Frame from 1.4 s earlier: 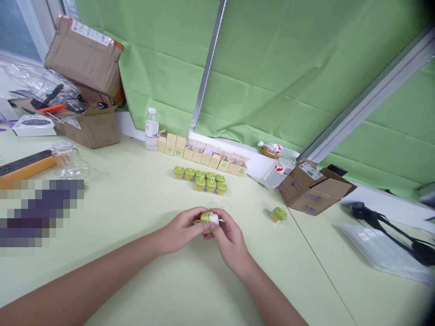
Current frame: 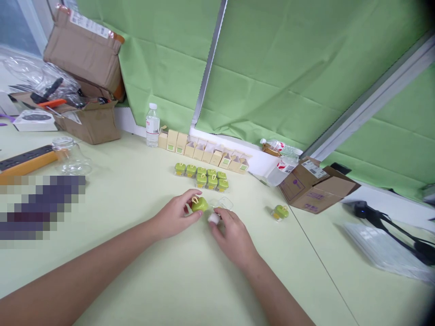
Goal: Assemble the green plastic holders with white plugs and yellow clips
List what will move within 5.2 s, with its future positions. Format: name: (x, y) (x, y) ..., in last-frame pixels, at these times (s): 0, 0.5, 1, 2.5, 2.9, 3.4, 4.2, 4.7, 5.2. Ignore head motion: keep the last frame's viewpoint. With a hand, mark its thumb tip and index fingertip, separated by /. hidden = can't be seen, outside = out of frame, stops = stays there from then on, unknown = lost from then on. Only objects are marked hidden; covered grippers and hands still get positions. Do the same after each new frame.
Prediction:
green plastic lid: (200, 205) (214, 214) (214, 215) (214, 220) (214, 220) (214, 222) (215, 219) (213, 219) (212, 217)
yellow loop clip: (195, 199) (205, 208) (204, 211) (206, 215) (207, 217) (208, 218) (210, 216) (207, 217) hidden
left hand: (202, 211)/(204, 197) (210, 215)/(213, 209) (205, 214)/(211, 215) (209, 217)/(210, 216) (209, 218)/(209, 219) (209, 220)/(207, 220) (198, 202)/(196, 204) (200, 207)/(196, 202) (202, 213)/(203, 201)
right hand: (215, 223)/(211, 211) (217, 218)/(209, 211) (213, 219)/(211, 212) (214, 223)/(209, 216) (213, 224)/(208, 218) (214, 226)/(207, 219) (219, 223)/(216, 221) (217, 222)/(214, 222) (218, 221)/(213, 219)

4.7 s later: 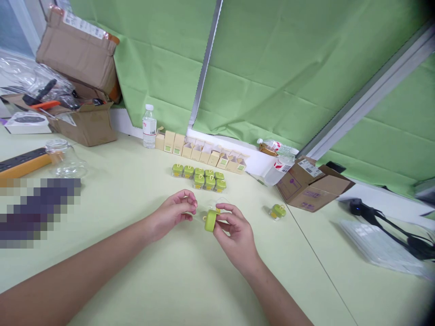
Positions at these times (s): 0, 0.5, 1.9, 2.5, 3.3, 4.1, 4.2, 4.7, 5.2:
green plastic lid: (211, 220) (209, 218) (193, 206) (193, 215) (191, 214) (191, 214) (191, 214) (196, 214) (201, 229)
yellow loop clip: (205, 218) hidden (208, 233) (209, 232) (209, 232) (208, 232) (208, 232) (217, 221) hidden
left hand: (198, 208)/(194, 203) (199, 214)/(200, 202) (194, 208)/(198, 196) (187, 225)/(198, 203) (159, 170)/(150, 180) (192, 227)/(197, 211) (191, 224)/(196, 212) (189, 223)/(204, 209) (203, 238)/(216, 228)
right hand: (214, 223)/(212, 223) (215, 221)/(211, 220) (214, 236)/(210, 236) (220, 224)/(216, 226) (249, 206)/(263, 215) (214, 238)/(212, 239) (213, 236)/(211, 240) (218, 224)/(212, 223) (213, 229)/(204, 235)

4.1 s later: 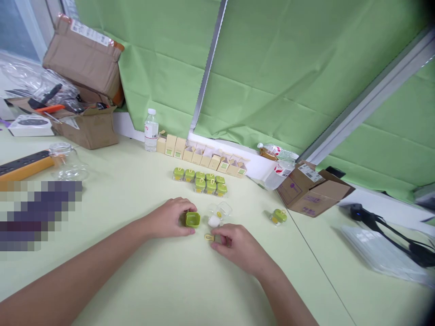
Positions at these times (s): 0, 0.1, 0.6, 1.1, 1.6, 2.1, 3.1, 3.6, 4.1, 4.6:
green plastic lid: (193, 219) (193, 219) (198, 219) (204, 234) (205, 237) (209, 230) (216, 229) (213, 232) (216, 229) (216, 229)
yellow loop clip: (209, 237) (210, 238) (219, 227) hidden hidden hidden hidden hidden hidden hidden
left hand: (194, 233)/(199, 216) (193, 230)/(198, 217) (191, 228)/(206, 214) (205, 244)/(218, 233) (206, 248)/(221, 238) (208, 242)/(219, 222) (204, 233)/(205, 239) (197, 236)/(198, 240) (206, 238)/(208, 236) (206, 230)/(207, 235)
right hand: (216, 244)/(213, 245) (215, 241)/(213, 246) (220, 230)/(214, 228) (215, 235)/(207, 241) (215, 240)/(207, 248) (218, 228)/(219, 215) (214, 223)/(215, 227) (211, 231)/(211, 229) (213, 227)/(216, 227) (214, 228)/(216, 226)

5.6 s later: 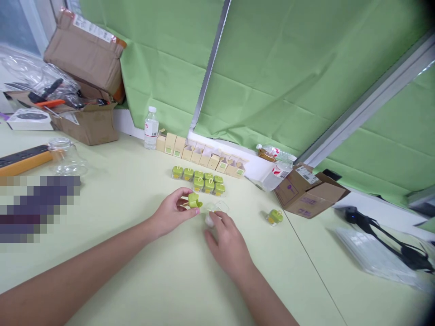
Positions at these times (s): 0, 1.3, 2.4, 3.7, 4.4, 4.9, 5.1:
green plastic lid: (194, 201) (204, 216) (201, 219) (202, 220) (202, 222) (205, 230) (223, 215)
white plug: (210, 220) (210, 219) (207, 222) (203, 227) (201, 230) (200, 234) (219, 219)
yellow loop clip: hidden (193, 213) (192, 216) (197, 210) (200, 213) (213, 221) (232, 209)
left hand: (200, 209)/(194, 197) (206, 222)/(210, 213) (206, 220)/(214, 217) (206, 222)/(202, 217) (207, 223)/(203, 225) (208, 245)/(210, 230) (206, 233)/(206, 224)
right hand: (212, 230)/(208, 214) (209, 226)/(212, 216) (206, 230)/(210, 219) (206, 230)/(208, 217) (213, 224)/(210, 218) (213, 220)/(212, 226) (234, 209)/(231, 211)

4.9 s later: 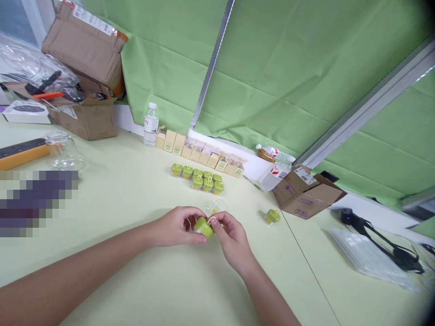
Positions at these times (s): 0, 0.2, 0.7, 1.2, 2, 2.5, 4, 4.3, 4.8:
green plastic lid: (205, 227) (223, 213) (223, 202) (219, 206) (275, 216) (281, 223) stops
white plug: (198, 232) (218, 217) (219, 207) hidden hidden hidden hidden hidden hidden
yellow loop clip: (211, 219) (231, 208) (228, 197) hidden hidden hidden hidden hidden hidden
clear plastic cup: (216, 207) (216, 207) (216, 207) (215, 211) (259, 224) (278, 229) stops
green plastic lid: (198, 179) (198, 179) (198, 179) (198, 179) (198, 179) (198, 179) (207, 224) (206, 215) (200, 212)
yellow loop clip: (198, 177) (198, 177) (198, 177) (198, 177) (198, 177) (198, 177) (206, 218) (202, 207) (195, 203)
clear plastic cup: (197, 186) (197, 186) (197, 186) (197, 186) (197, 186) (197, 186) (215, 228) (214, 226) (215, 207)
left hand: (206, 242)/(208, 228) (204, 231)/(205, 221) (202, 229)/(201, 233) (202, 229)/(201, 234) (200, 228)/(199, 232) (200, 227)/(199, 232) (205, 218)/(209, 223) (201, 208)/(204, 212) (198, 202)/(197, 209)
right hand: (212, 218)/(210, 224) (233, 207)/(230, 209) (229, 199)/(226, 197) (224, 203)/(221, 202) (266, 215)/(271, 212) (279, 225)/(281, 219) (198, 234)/(202, 214) (202, 231)/(208, 216) (208, 222)/(208, 211)

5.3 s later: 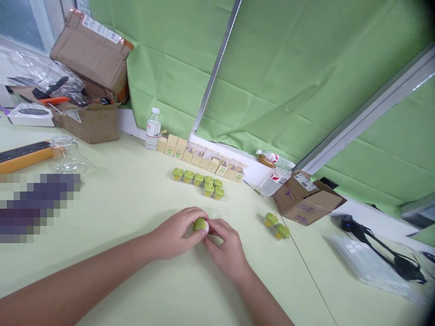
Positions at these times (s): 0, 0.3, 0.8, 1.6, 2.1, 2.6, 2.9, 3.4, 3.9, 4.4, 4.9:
green plastic lid: (200, 225) (196, 228) (194, 228) (200, 226) (203, 224) (201, 220) (200, 217) (201, 218) (207, 230) stops
white plug: (206, 228) (203, 230) (202, 232) (205, 231) (211, 225) (222, 220) (217, 223) (216, 222) hidden hidden hidden
yellow loop clip: hidden hidden hidden hidden hidden hidden (193, 212) (194, 213) (198, 225) (203, 224) (202, 225)
left hand: (204, 229)/(212, 222) (201, 231)/(208, 230) (194, 234)/(204, 230) (198, 232)/(207, 229) (206, 232)/(214, 221) (204, 218)/(203, 211) (204, 215)/(202, 208) (204, 217)/(201, 209) (207, 231)/(212, 219) (208, 228)/(204, 227) (204, 225)/(201, 231)
right hand: (205, 237)/(201, 222) (206, 240)/(198, 225) (204, 241)/(198, 227) (206, 240)/(203, 229) (208, 229)/(210, 223) (219, 221)/(221, 212) (216, 230)/(213, 215) (217, 226)/(217, 215) (212, 228)/(213, 223) (211, 228)/(211, 228) (205, 230)/(203, 231)

